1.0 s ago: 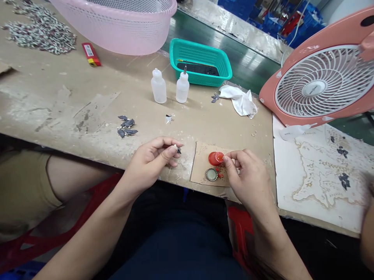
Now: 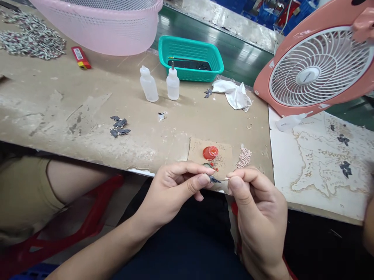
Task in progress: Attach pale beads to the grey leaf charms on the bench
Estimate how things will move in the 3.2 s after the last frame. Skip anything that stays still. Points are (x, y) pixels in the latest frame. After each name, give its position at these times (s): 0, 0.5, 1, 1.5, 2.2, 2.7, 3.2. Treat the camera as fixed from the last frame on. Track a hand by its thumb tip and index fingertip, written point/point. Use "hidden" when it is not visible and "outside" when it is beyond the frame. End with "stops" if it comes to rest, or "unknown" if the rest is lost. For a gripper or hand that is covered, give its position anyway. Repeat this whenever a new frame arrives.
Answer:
grey leaf charm: (214, 180) (220, 183) (221, 182) (217, 181) (215, 185) (225, 197) (220, 198)
left hand: (213, 178)/(216, 175) (218, 183)/(222, 176) (220, 184)/(225, 177) (216, 183)/(222, 177) (213, 184)/(223, 180) (222, 195)/(230, 197) (213, 199)/(221, 204)
right hand: (232, 179)/(228, 183) (229, 185)/(225, 186) (226, 183)/(223, 184) (221, 184)/(215, 183) (222, 189)/(219, 185) (234, 195)/(233, 194) (228, 201)/(233, 199)

